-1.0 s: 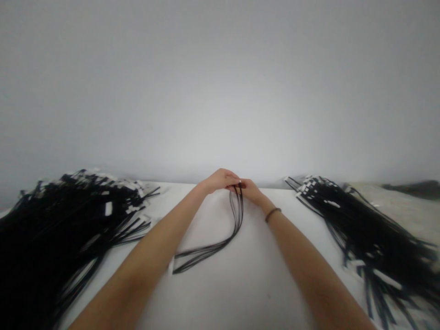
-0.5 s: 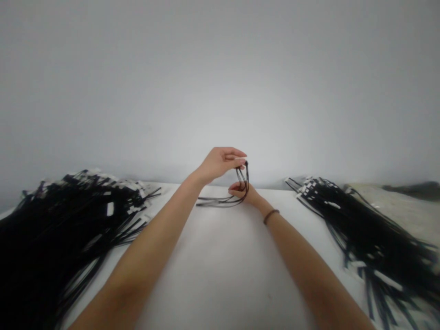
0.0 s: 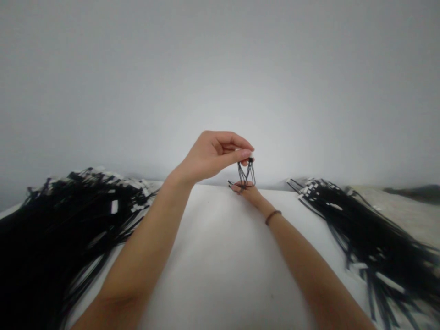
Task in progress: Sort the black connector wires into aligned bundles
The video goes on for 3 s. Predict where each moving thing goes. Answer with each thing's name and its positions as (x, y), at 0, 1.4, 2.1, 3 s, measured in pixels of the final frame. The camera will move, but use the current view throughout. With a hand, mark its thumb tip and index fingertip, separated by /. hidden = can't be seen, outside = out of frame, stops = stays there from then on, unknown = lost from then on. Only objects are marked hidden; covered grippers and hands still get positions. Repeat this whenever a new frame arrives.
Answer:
black wire harness with white connectors: (246, 178) (207, 157) (184, 167) (173, 195)
left hand: (252, 154)/(252, 150) (187, 100)/(180, 95) (150, 105)/(134, 104) (151, 105)/(132, 114)

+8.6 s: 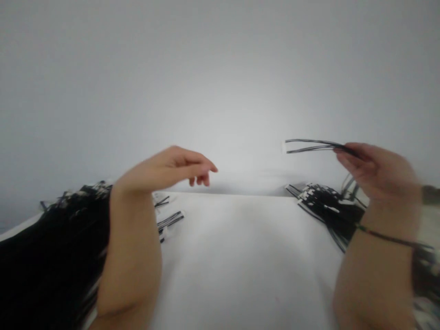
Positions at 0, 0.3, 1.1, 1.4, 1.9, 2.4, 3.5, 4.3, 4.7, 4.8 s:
black wire harness with white connectors: (347, 150) (282, 148) (213, 169) (183, 167) (185, 163) (206, 194) (243, 194) stops
left hand: (207, 173)/(215, 173) (258, 203)/(258, 176) (179, 122)/(192, 129) (132, 125)/(138, 126) (143, 137)/(146, 138) (185, 154)/(190, 153) (236, 166)/(241, 164) (235, 167)/(238, 166) stops
right hand: (361, 148)/(357, 147) (294, 151)/(287, 145) (235, 214)/(226, 211) (233, 211)/(227, 212) (237, 200)/(226, 176) (241, 181)/(232, 180) (253, 161)/(249, 162) stops

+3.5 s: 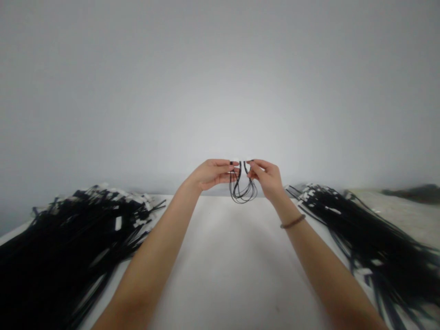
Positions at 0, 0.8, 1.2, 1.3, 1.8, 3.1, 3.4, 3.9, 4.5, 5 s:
right hand: (252, 163)/(247, 163) (250, 164)/(247, 165) (250, 164)/(248, 165) (250, 164)/(248, 165) (250, 164)/(248, 167) (244, 172)/(248, 170) (245, 172)/(251, 172) (244, 171)/(250, 173) (241, 170)/(248, 176) (241, 171)/(248, 177)

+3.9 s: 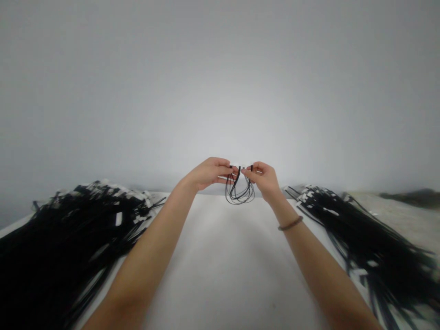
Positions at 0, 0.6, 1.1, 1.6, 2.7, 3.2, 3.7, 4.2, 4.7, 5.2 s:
black wire harness with white connectors: (239, 200) (237, 201) (237, 202) (237, 202) (237, 200) (225, 205) (235, 208) (221, 207) (237, 207) (233, 214)
left hand: (237, 172)/(235, 172) (237, 172)/(236, 172) (236, 172)/(236, 172) (236, 173)/(236, 173) (238, 173)/(236, 175) (249, 181)/(244, 178) (248, 169)/(243, 173) (240, 174)/(232, 176) (227, 178)/(233, 175) (225, 168)/(223, 161)
right hand: (244, 170)/(250, 173) (241, 169)/(248, 176) (241, 170)/(248, 177) (240, 171)/(246, 176) (242, 173)/(247, 172) (244, 178)/(236, 171) (245, 172)/(239, 171) (236, 181)/(234, 177) (245, 176)/(242, 173) (248, 175)/(249, 182)

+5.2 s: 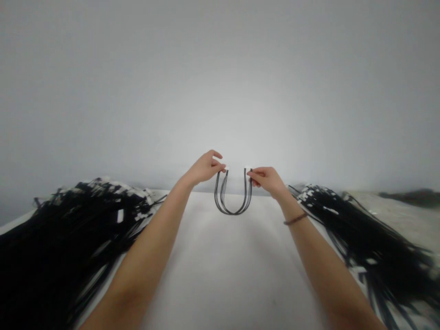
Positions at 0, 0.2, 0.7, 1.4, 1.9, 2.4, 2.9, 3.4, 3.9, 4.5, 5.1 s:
black wire harness with white connectors: (233, 212) (233, 207) (229, 206) (225, 210) (223, 212) (225, 208) (224, 208) (225, 207) (229, 209) (238, 212) (238, 210)
left hand: (226, 166)/(223, 159) (232, 164)/(227, 155) (230, 161)/(227, 158) (234, 165)/(230, 162) (230, 169)/(233, 169) (236, 166)/(232, 170) (234, 169)/(235, 176) (234, 175)/(236, 179) (238, 174)/(235, 176) (240, 169)/(237, 169) (241, 169)/(238, 169)
right hand: (249, 173)/(250, 180) (248, 169)/(249, 174) (246, 166)/(247, 171) (241, 171)/(244, 175) (237, 181)/(239, 178) (238, 180)/(242, 179) (237, 180)/(242, 180) (239, 180)/(243, 181) (241, 179)/(245, 181) (249, 170)/(251, 177) (250, 171)/(252, 177)

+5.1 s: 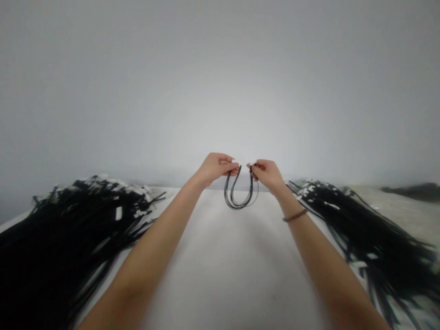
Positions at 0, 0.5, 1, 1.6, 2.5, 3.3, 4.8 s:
black wire harness with white connectors: (238, 206) (237, 205) (251, 214) (242, 214) (232, 227) (229, 229) (223, 219)
left hand: (241, 165)/(238, 165) (241, 166)/(238, 167) (245, 197)/(248, 196) (246, 171)/(246, 176) (246, 174)/(244, 180) (245, 176)/(242, 183) (237, 170)/(234, 177)
right hand: (250, 166)/(252, 173) (250, 169)/(250, 162) (245, 174)/(240, 170) (247, 166)/(244, 161) (245, 168)/(241, 170) (242, 171)/(240, 174) (240, 177)/(236, 177)

